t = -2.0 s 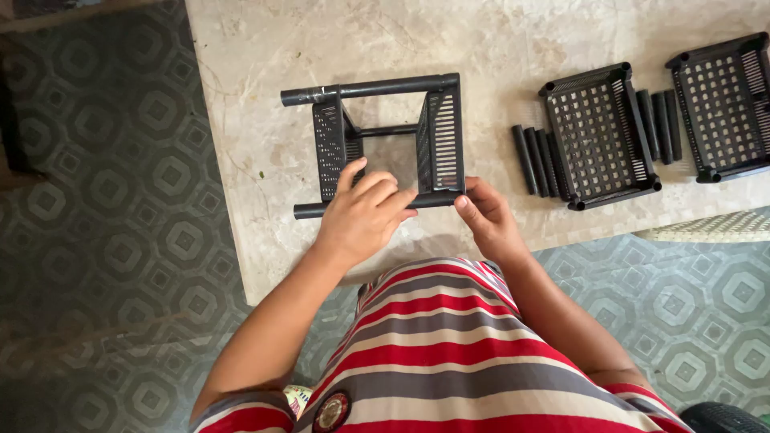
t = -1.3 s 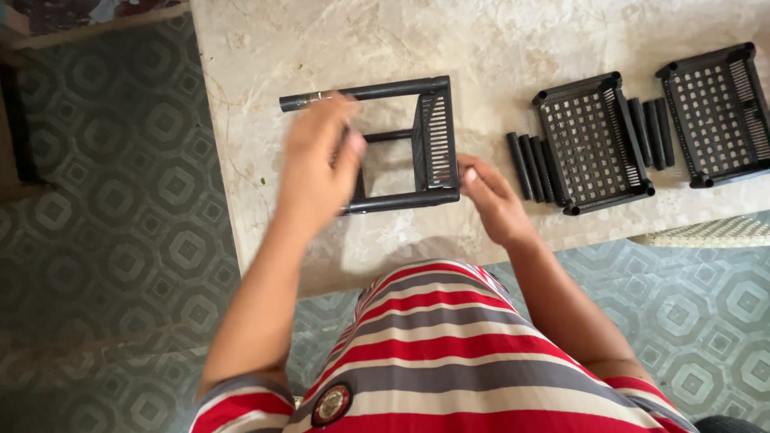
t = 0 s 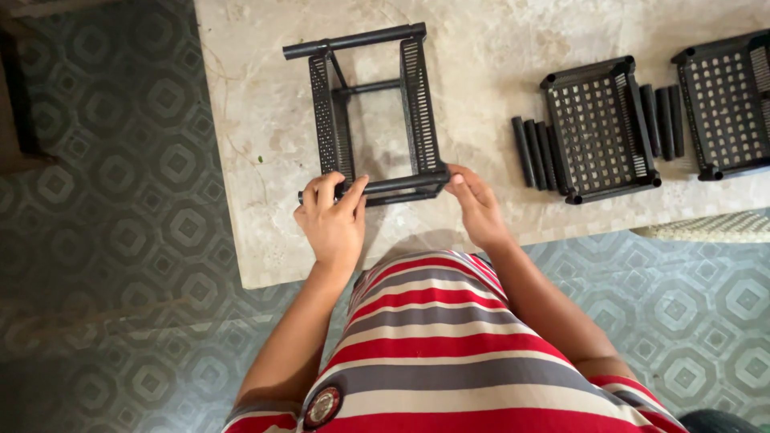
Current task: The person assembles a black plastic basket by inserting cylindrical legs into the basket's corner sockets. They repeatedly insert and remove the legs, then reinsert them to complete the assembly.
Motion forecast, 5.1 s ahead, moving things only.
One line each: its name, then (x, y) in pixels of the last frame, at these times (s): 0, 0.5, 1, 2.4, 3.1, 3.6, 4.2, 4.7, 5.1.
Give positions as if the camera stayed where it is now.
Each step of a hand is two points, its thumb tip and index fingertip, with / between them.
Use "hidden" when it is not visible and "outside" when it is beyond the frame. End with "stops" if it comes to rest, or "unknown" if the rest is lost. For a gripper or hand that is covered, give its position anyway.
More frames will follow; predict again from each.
black two-tier plastic basket rack: (373, 118) (370, 122) (372, 123) (370, 121) (373, 118) (360, 113) (391, 124) (383, 125) (382, 124)
left hand: (364, 200)/(366, 180) (407, 207)/(405, 187) (400, 210)/(391, 190) (400, 207)/(391, 194) (382, 175)/(379, 167) (330, 135)/(300, 105) (359, 192)/(332, 173) (365, 205)/(350, 181) (401, 196)/(392, 172)
right hand: (458, 176)/(445, 167) (447, 185)/(436, 187) (443, 190)/(434, 189) (438, 190)/(432, 188) (441, 184)/(432, 180) (426, 154)/(425, 121) (441, 190)/(444, 188) (485, 178)/(462, 166) (461, 179)/(452, 173)

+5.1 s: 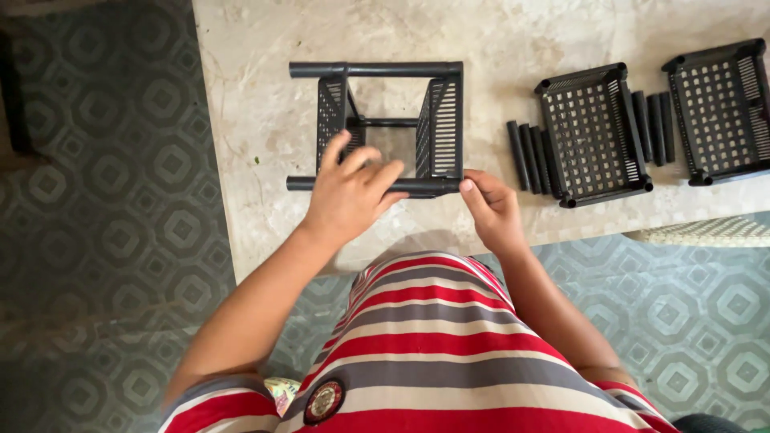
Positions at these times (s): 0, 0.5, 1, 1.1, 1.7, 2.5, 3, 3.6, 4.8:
black two-tier plastic basket rack: (387, 129) (390, 130) (390, 126) (390, 126) (382, 119) (401, 126) (404, 128) (403, 131) (424, 146)
left hand: (406, 200)/(398, 176) (411, 202)/(395, 189) (406, 197)/(395, 180) (405, 197)/(393, 183) (407, 191)/(393, 174) (336, 199)/(331, 186) (336, 196)/(335, 187) (338, 199)/(327, 186) (332, 180)/(332, 158)
right hand: (465, 184)/(456, 178) (462, 186)/(451, 180) (460, 187)/(451, 179) (459, 187)/(449, 179) (452, 172)/(444, 163) (335, 196)/(314, 175) (324, 199)/(303, 176) (320, 204)/(303, 180) (329, 193)/(308, 161)

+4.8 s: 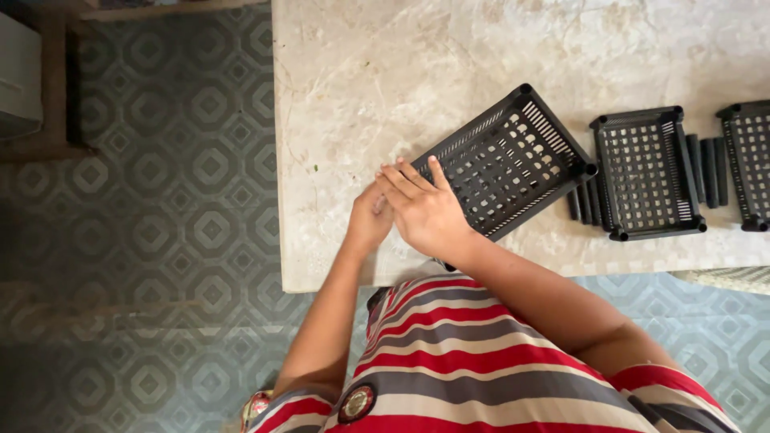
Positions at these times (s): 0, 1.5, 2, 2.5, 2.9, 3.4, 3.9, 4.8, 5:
black two-tier plastic basket rack: (493, 174) (525, 168) (535, 170) (528, 177) (470, 148) (490, 141) (488, 143) (464, 156) (453, 157)
left hand: (394, 197)/(396, 177) (433, 215)/(428, 190) (445, 218)/(436, 195) (439, 219)/(434, 220) (397, 219)/(379, 201) (436, 227)/(434, 209) (435, 228)/(435, 212) (419, 229)/(389, 195) (461, 271)/(438, 236)
right hand: (400, 209)/(383, 178) (449, 214)/(435, 186) (450, 209)/(436, 193) (431, 210)/(460, 156) (465, 247)/(442, 223) (441, 220)/(438, 197) (437, 225)/(437, 206) (480, 276)/(493, 229) (523, 249)/(525, 226)

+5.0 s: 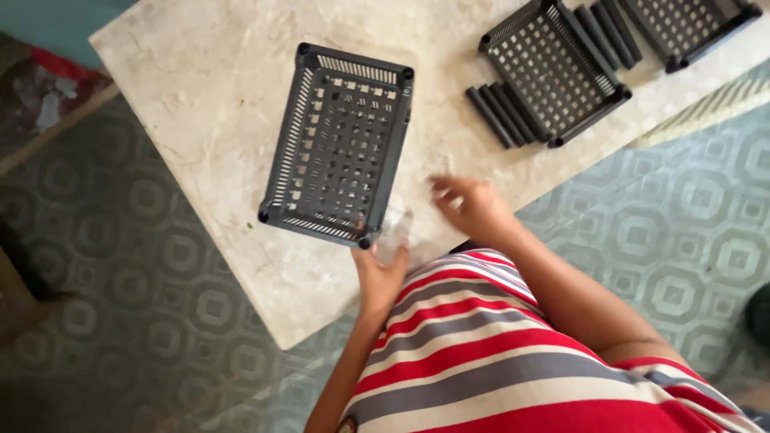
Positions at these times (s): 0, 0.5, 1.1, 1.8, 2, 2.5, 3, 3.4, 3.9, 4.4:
black two-tier plastic basket rack: (338, 146) (344, 159) (348, 168) (355, 171) (353, 174) (352, 168) (354, 177) stops
black cylindrical plastic leg: (488, 118) (485, 108) (500, 57) (495, 138) (485, 143) (477, 136) (458, 166) (461, 167) (463, 170) (459, 173)
left hand: (400, 245)/(364, 224) (387, 233)/(376, 226) (340, 233)/(323, 225) (448, 237)/(439, 222) (462, 205)/(442, 182) (458, 189)/(440, 169) (456, 182)/(447, 171) stops
right hand: (435, 202)/(428, 179) (492, 132)/(504, 117) (495, 91)/(487, 85) (479, 175)/(471, 154) (473, 177)/(466, 153) (465, 168)/(460, 145) (455, 180)/(457, 159) (459, 181)/(454, 159) (458, 187)/(451, 160) (456, 186)/(452, 167)

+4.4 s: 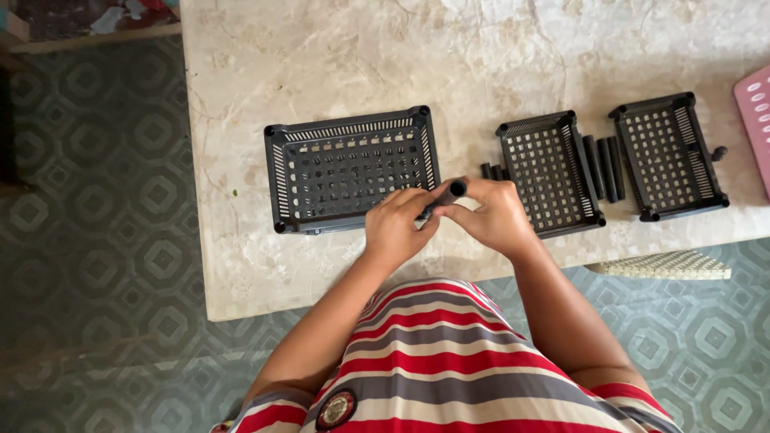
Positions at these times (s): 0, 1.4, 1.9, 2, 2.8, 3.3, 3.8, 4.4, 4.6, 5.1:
left hand: (436, 213)/(434, 197) (435, 215)/(433, 177) (434, 215)/(436, 188) (434, 215)/(434, 191) (435, 213)/(436, 186) (432, 215)/(429, 195) (434, 216)/(431, 193) (433, 219)/(432, 188) (431, 218)/(428, 196) (432, 218)/(435, 186)

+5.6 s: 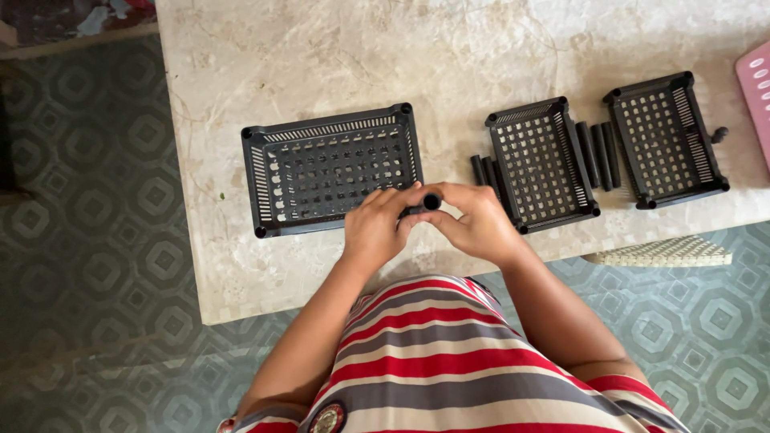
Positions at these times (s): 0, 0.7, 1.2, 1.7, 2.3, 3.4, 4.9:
black two-tier plastic basket rack: (333, 170) (327, 169) (331, 174) (356, 170) (362, 165) (365, 164) (360, 156)
black cylindrical plastic leg: (421, 206) (417, 203) (427, 155) (452, 123) (385, 44) (372, 34) (372, 34)
black cylindrical plastic leg: (479, 172) (479, 172) (490, 176) (478, 184) (491, 160) (457, 197) (449, 200)
left hand: (417, 215)/(415, 193) (418, 217)/(413, 185) (432, 168)/(419, 155) (347, 236)/(362, 201) (418, 243)/(409, 235) (450, 206)/(441, 197) (439, 214)/(439, 194)
right hand: (417, 213)/(417, 187) (445, 198)/(452, 180) (488, 198)/(499, 194) (473, 205)/(474, 192) (472, 186)/(482, 162) (454, 203)/(453, 181) (442, 209)/(453, 182)

